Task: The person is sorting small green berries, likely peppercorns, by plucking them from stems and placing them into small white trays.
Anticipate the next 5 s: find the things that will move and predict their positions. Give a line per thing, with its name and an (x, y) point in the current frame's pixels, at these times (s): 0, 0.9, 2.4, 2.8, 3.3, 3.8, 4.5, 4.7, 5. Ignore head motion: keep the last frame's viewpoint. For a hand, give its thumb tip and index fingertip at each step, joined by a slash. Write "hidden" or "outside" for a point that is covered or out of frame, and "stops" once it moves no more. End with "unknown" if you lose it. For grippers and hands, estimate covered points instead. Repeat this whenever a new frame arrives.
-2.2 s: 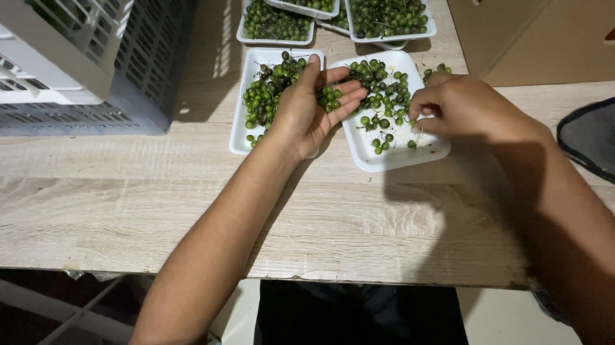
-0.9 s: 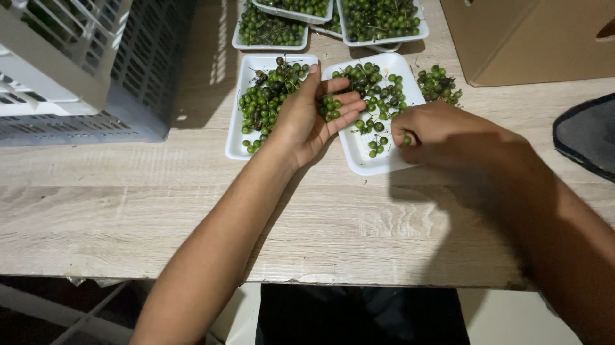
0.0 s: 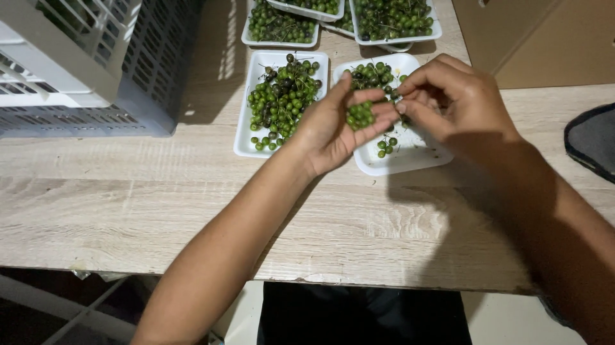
handful of green berries: (359, 115) (346, 106) (363, 121) (353, 110) (354, 112) (361, 118) (351, 109) stops
single green berry: (381, 145) (381, 145) (381, 145) (386, 148) (392, 118) hidden hidden hidden hidden
left hand: (346, 75)/(383, 96) (328, 68)/(363, 83) (351, 80)/(386, 101) (335, 72)/(368, 89) (337, 73)/(370, 92) (350, 80)/(379, 97) (343, 76)/(366, 89) stops
right hand: (403, 110)/(401, 103) (403, 154)/(391, 146) (395, 111)/(390, 98) (392, 156)/(382, 151) (406, 122)/(390, 120) (404, 110)/(390, 96) (394, 160)/(383, 154) (394, 160)/(389, 161) (410, 121)/(405, 119)

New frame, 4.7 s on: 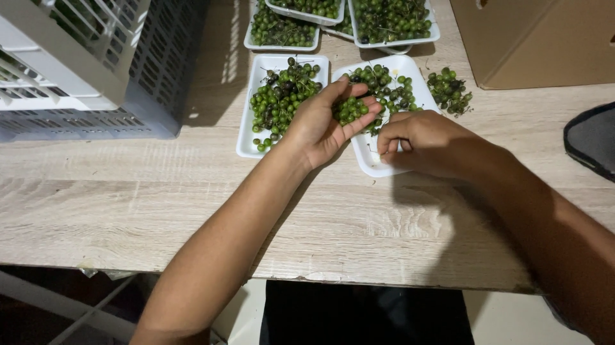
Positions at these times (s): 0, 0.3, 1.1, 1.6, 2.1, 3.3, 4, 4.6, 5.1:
handful of green berries: (350, 110) (351, 111) (363, 120) (369, 124) (346, 103) (309, 71) hidden hidden hidden
left hand: (343, 78)/(366, 90) (343, 80)/(366, 90) (354, 84)/(380, 102) (361, 85)/(387, 103) (331, 73)/(361, 83) (295, 45)/(316, 48) (288, 79)/(286, 86) (287, 84)/(296, 75) (283, 46)/(306, 54)
right hand: (393, 158)/(388, 160) (409, 121)/(404, 119) (399, 116)/(394, 104) (390, 114)/(385, 105) (392, 131)/(376, 122) (378, 138)/(363, 136) (406, 101)/(393, 97) (410, 102)/(397, 95) (418, 92)/(409, 86)

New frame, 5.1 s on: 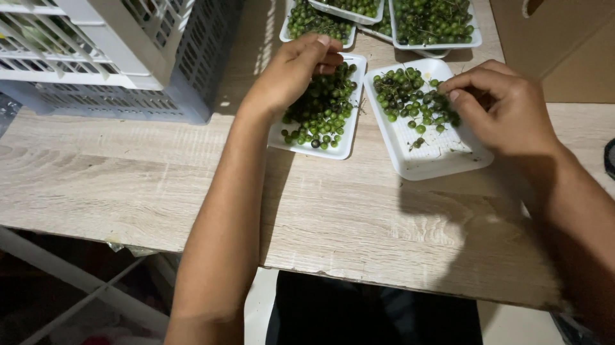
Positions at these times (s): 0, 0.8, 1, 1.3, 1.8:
left hand: (323, 38)/(343, 49) (396, 85)/(412, 82) (398, 84)/(414, 81) (400, 86)/(414, 82) (400, 87)/(413, 87)
right hand: (454, 96)/(444, 88) (424, 136)/(421, 131) (431, 131)/(419, 129) (446, 125)/(445, 135) (435, 127)/(425, 127)

